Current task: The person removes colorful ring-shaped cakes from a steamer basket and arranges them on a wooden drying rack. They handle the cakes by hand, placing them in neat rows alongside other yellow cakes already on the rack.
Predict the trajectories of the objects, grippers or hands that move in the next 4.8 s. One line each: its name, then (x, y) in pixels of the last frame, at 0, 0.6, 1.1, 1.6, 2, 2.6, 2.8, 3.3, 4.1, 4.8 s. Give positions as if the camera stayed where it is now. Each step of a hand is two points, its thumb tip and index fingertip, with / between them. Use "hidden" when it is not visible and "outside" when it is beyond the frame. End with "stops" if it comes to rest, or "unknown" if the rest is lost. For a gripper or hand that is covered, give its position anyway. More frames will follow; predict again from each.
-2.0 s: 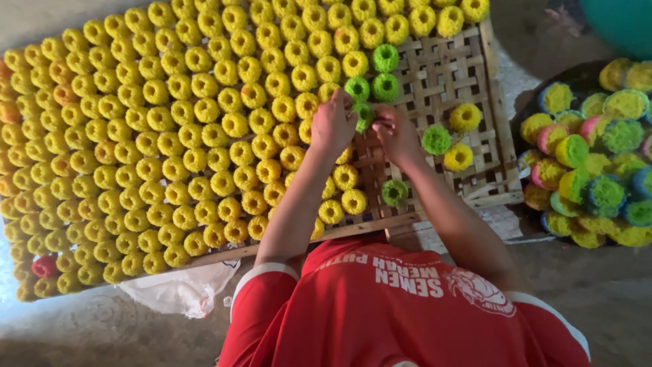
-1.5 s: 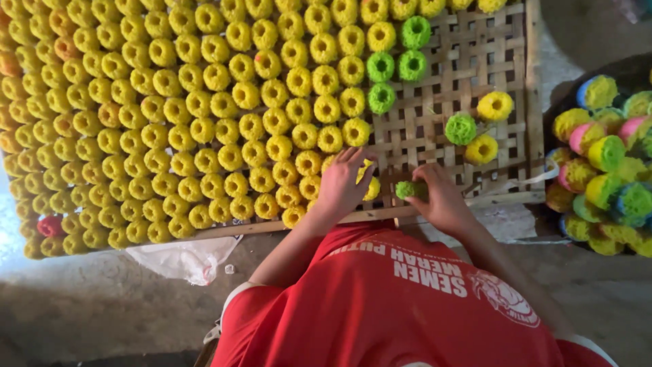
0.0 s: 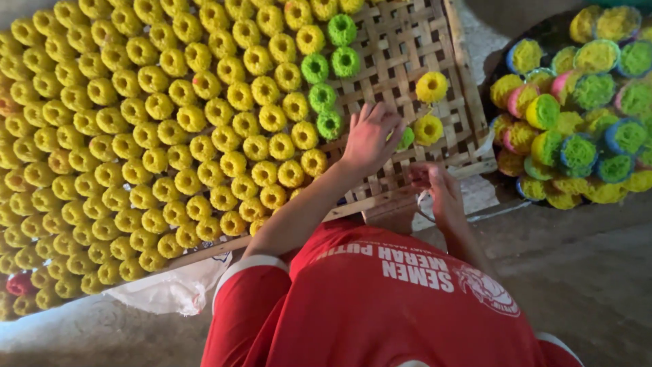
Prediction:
green ring cake: (403, 138) (396, 152) (329, 153) (336, 150) stops
yellow ring cake: (427, 129) (427, 129) (427, 129) (427, 129) (391, 158) (344, 184) (342, 185) (339, 186) (335, 187) (357, 175)
yellow ring cake: (431, 87) (431, 87) (431, 87) (431, 87) (431, 87) (431, 87) (431, 87) (438, 99) (356, 158) (368, 94)
left hand: (402, 130)/(399, 125) (392, 153)/(388, 139) (329, 162)/(321, 149) (390, 152)/(391, 134) (380, 162)/(378, 145) (333, 182)/(336, 168) (396, 135)/(399, 118) (431, 104)/(425, 77) (334, 191)/(327, 174) (363, 94)/(348, 85)
right hand: (431, 171)/(414, 167) (408, 160)/(412, 150) (337, 155)/(342, 135) (441, 125)/(447, 115) (398, 158)/(404, 143) (384, 179)/(393, 146) (399, 208)/(397, 182) (451, 133)/(460, 109) (359, 151)/(355, 131) (389, 135)/(396, 122)

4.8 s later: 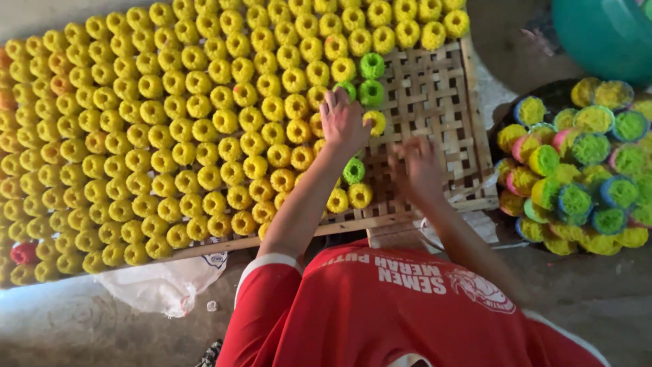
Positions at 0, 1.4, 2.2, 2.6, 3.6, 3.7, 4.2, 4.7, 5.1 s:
yellow ring cake: (359, 195) (342, 201) (370, 199) stops
blue plastic mold: hidden hidden hidden hidden (535, 102) (482, 87) (403, 78) (408, 78) (421, 87)
green ring cake: hidden hidden hidden hidden (538, 105) (482, 94) (404, 72) stops
yellow plastic mold: hidden hidden hidden hidden (556, 171) (556, 171) (556, 171) (544, 167) (546, 140)
left hand: (371, 124)/(358, 115) (324, 215)/(323, 200) (352, 177)/(354, 158) (517, 162)/(534, 136) (530, 177)/(546, 147) (520, 179)/(536, 154) (402, 106)/(389, 69) (401, 95)/(405, 60) (378, 77)/(380, 51)
right hand: (390, 161)/(397, 151) (349, 194)/(361, 191) (423, 159)/(429, 143) (611, 134)/(615, 122) (544, 89)/(548, 80) (496, 81)/(499, 72) (536, 122)/(537, 109) (555, 183)/(537, 160) (542, 150)/(532, 129)

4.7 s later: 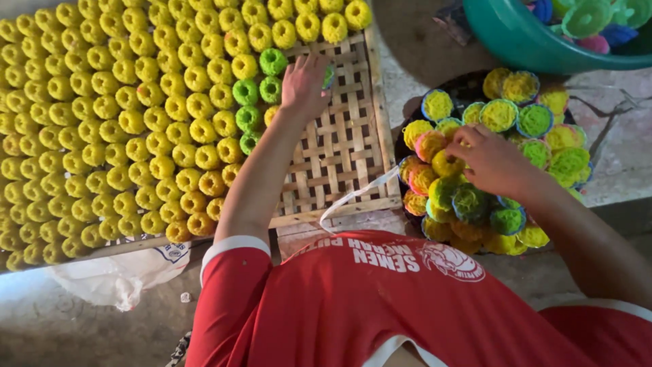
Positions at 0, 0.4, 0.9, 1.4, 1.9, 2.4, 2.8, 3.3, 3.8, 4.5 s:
blue plastic mold: (326, 76) (327, 87) (327, 87) (327, 87) (327, 87) (327, 87) (324, 97) (329, 95) hidden hidden
yellow plastic mold: (447, 162) (448, 136) hidden hidden hidden hidden hidden hidden hidden hidden
green ring cake: hidden hidden hidden (447, 157) (452, 156) (366, 158) stops
left hand: (326, 93)/(325, 58) (294, 77)/(291, 50) (324, 154)/(326, 137) (426, 155)/(447, 141) (438, 163)/(448, 141) (329, 158)/(322, 124) (305, 212)/(289, 190) (323, 223)/(326, 210) (328, 220)/(337, 208) (384, 178)/(409, 173)
right hand: (467, 175)/(450, 154) (453, 145)/(445, 123) (505, 40)/(523, 29) (523, 158)/(530, 140) (573, 216)/(578, 210) (415, 137)/(409, 121) (330, 100)/(315, 73) (330, 106)/(317, 70) (529, 98)/(546, 77) (493, 217)/(510, 159)

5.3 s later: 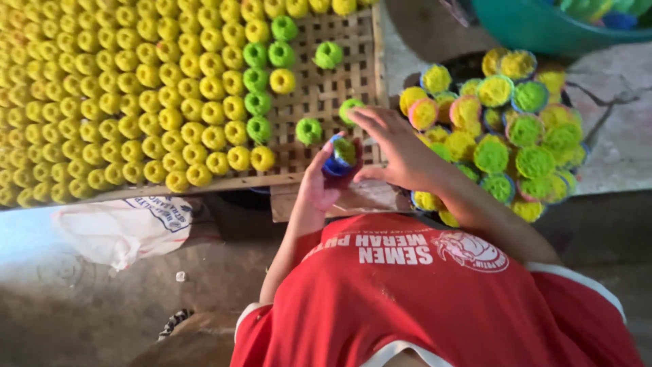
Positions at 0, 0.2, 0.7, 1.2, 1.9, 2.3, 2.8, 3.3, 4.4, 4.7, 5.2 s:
blue plastic mold: (337, 161) (317, 121) (313, 61) outside outside hidden hidden hidden hidden hidden hidden
green ring cake: (344, 151) (341, 139) (333, 104) (324, 68) stops
blue plastic mold: (529, 97) (529, 97) (529, 97) (529, 97) (523, 55) (365, 53) (373, 47) outside hidden hidden hidden
green ring cake: (529, 97) (529, 97) (529, 97) (529, 97) (526, 54) (454, 59) (367, 64) stops
yellow plastic mold: hidden hidden hidden (434, 143) (427, 135) (314, 75) (307, 98) outside hidden hidden hidden
green ring cake: hidden hidden hidden (435, 141) (430, 133) hidden hidden hidden (300, 104) stops
pink plastic mold: hidden hidden hidden hidden hidden hidden hidden hidden (394, 96) (342, 118) (412, 61)
left hand: (330, 149)/(335, 133) (335, 129)/(319, 104) (323, 77)/(312, 33) outside (425, 153)/(434, 116) (328, 89)/(302, 62) (319, 106)/(302, 83) outside (312, 172)/(306, 157) (308, 173)/(300, 156) (365, 95)/(363, 77)
right hand: (359, 177)/(353, 111) (380, 151)/(386, 96) (442, 131)/(459, 91) (582, 96)/(612, 66) (502, 72)/(538, 36) (361, 69)/(367, 43) (370, 68)/(368, 31) (641, 17)/outside (406, 94)/(405, 84) (344, 134)/(328, 103) (439, 36)/(445, 10)

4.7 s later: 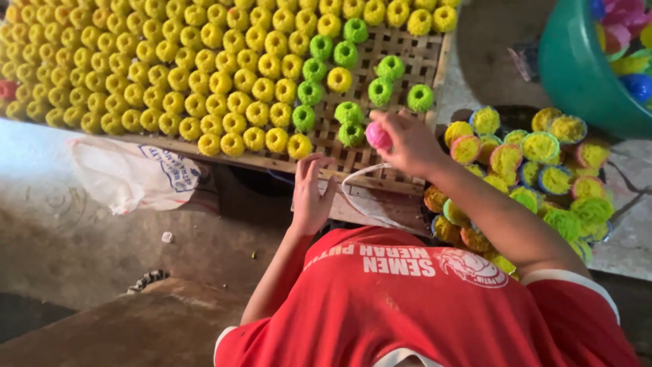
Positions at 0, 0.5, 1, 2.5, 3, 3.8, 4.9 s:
pink plastic mold: (378, 135) (459, 100) hidden hidden hidden hidden hidden
mint green plastic mold: hidden hidden hidden hidden hidden (329, 137) (354, 141)
yellow plastic mold: hidden hidden hidden (527, 201) (499, 202) (383, 102) (399, 144)
green ring cake: hidden hidden hidden (526, 204) (501, 204) hidden hidden
left hand: (333, 178)/(331, 160) (410, 120)/(414, 102) (394, 124)/(395, 106) (454, 214)/(482, 191) (446, 216)/(471, 209) (324, 137)/(320, 95) (326, 178)/(332, 151)
right hand: (376, 150)/(371, 117) (493, 84)/(505, 61) (448, 108)/(460, 78) (610, 107)/(606, 99) (491, 222)/(497, 181) (382, 139)/(392, 112) (411, 148)/(421, 134)

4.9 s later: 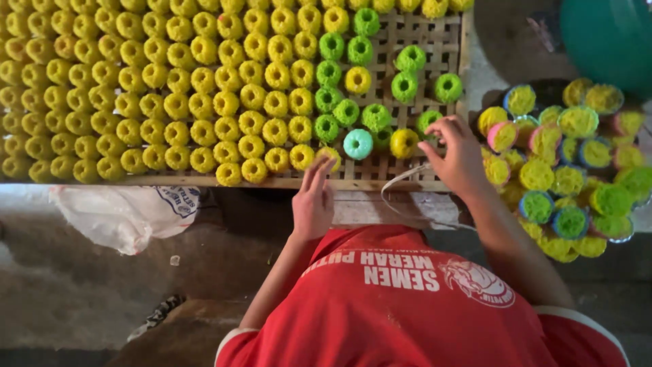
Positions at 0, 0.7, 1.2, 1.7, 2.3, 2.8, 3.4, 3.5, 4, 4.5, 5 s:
green ring cake: (411, 59) (411, 59) (411, 59) (411, 59) (422, 54) (414, 39) stops
green ring cake: (404, 87) (404, 87) (404, 87) (404, 87) (404, 87) (404, 87) (404, 87) (404, 87) (426, 109) (453, 47) (444, 42)
mint green plastic mold: (358, 144) (362, 144) (598, 81) hidden hidden hidden hidden hidden hidden hidden hidden
yellow plastic mold: (404, 143) (461, 130) (590, 120) hidden hidden hidden hidden hidden hidden hidden hidden
left hand: (331, 186)/(335, 157) (360, 164)/(355, 124) (586, 121)/(591, 48) (425, 17)/outside (365, 97)/(365, 73) (387, 73)/(400, 36) (414, 87)/(429, 54) (415, 86)/(429, 55) (410, 118)/(412, 92) (435, 44)/(435, 24) (421, 61)/(435, 32)
right hand: (417, 146)/(427, 130) (440, 149)/(471, 87) (598, 131)/(619, 96) (484, 81)/(486, 69) (419, 53)/(427, 30) (433, 73)/(437, 39) (456, 84)/(488, 62) (466, 75)/(498, 58) (433, 111)/(442, 101) (444, 54)/(453, 41) (466, 63)/(471, 42)

